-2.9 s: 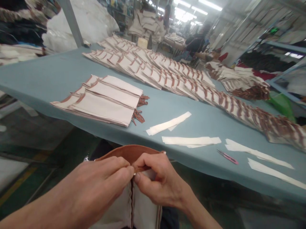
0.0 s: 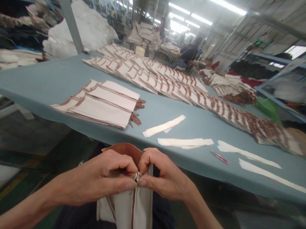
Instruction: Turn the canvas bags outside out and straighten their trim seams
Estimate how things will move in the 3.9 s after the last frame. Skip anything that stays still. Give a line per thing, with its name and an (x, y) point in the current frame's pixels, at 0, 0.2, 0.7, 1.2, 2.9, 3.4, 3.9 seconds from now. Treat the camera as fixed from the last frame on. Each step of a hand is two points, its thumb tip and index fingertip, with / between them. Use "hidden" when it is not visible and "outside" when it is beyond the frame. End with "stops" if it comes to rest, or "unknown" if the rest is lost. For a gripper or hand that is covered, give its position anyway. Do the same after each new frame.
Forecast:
cream canvas bag with brown trim: (127, 194) (127, 194) (128, 194) (130, 191) (125, 191) (136, 191) (132, 195)
left hand: (137, 181)/(127, 189) (138, 179)/(128, 188) (133, 170)/(127, 179) (128, 166)/(123, 182) (120, 161)/(115, 174) unknown
right hand: (132, 188)/(143, 178) (132, 186)/(141, 176) (129, 179)/(140, 172) (137, 166)/(135, 171) (128, 171)/(137, 172) (122, 181)/(136, 176) (136, 179)/(138, 184)

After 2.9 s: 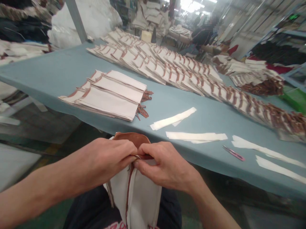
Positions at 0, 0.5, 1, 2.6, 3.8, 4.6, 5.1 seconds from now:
cream canvas bag with brown trim: (133, 186) (145, 188) (141, 191) (149, 173) (146, 188) stops
right hand: (136, 164)/(146, 166) (131, 178)/(145, 171) (145, 174)/(147, 180) (151, 186)/(165, 176) (151, 181)/(154, 173) (153, 179)/(152, 182) (151, 178)/(153, 183)

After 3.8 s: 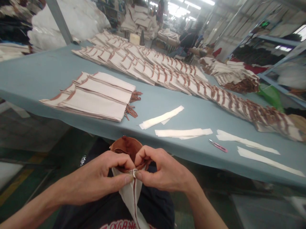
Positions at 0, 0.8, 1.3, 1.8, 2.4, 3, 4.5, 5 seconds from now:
cream canvas bag with brown trim: (130, 183) (131, 183) (129, 185) (131, 186) (132, 189) (130, 188) (120, 171) (121, 174)
left hand: (130, 173)/(127, 183) (133, 172)/(127, 185) (133, 170)/(128, 184) (127, 173)/(123, 187) (132, 178)/(125, 190) (129, 174)/(116, 187) unknown
right hand: (134, 176)/(138, 169) (137, 175)/(136, 178) (135, 174)/(137, 179) (134, 175)/(137, 180) (134, 177)/(138, 182) (133, 171)/(134, 180) (128, 160)/(129, 163) (124, 157)/(132, 161)

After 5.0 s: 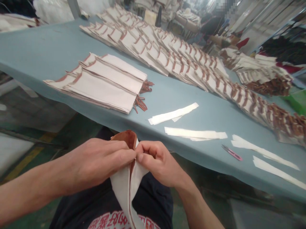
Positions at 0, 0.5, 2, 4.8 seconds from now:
cream canvas bag with brown trim: (128, 178) (127, 179) (138, 175) hidden
left hand: (126, 157)/(127, 167) (123, 164)/(108, 174) (143, 160)/(130, 181) unknown
right hand: (133, 159)/(141, 164) (141, 168)/(137, 179) (151, 174)/(153, 185) (170, 142)/(170, 141)

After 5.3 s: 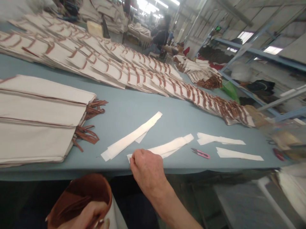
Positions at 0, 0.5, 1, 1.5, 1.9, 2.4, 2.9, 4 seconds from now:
cream canvas bag with brown trim: hidden (87, 208) (133, 214) stops
white fabric strip: (165, 148) (165, 148) (165, 148) (165, 148) (166, 148) (165, 148) (165, 147) (230, 120)
right hand: (132, 159)/(132, 160) (136, 158)/(135, 164) (149, 155)/(149, 161) (159, 157)/(159, 165) (149, 158)/(155, 160) (155, 154)/(155, 159) (164, 148)/(161, 154) (241, 107)/(237, 122)

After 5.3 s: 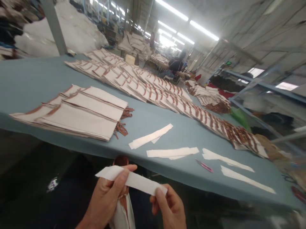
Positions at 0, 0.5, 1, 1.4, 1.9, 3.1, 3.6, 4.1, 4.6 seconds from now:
cream canvas bag with brown trim: (122, 200) (122, 200) (122, 200) (96, 215) (96, 209) (105, 192) (105, 189) (100, 189) (104, 189)
white fabric strip: (132, 180) (124, 195) (131, 189) (120, 199) (117, 215) (123, 193) (125, 191) (120, 193) (121, 203)
right hand: (156, 185)/(152, 199) (157, 192)/(152, 183) (130, 184)/(126, 190) (117, 193)/(113, 209) (113, 208)/(112, 223) (123, 187)/(123, 199) (124, 186)/(121, 195) (123, 186)/(125, 200) (121, 184)/(123, 196)

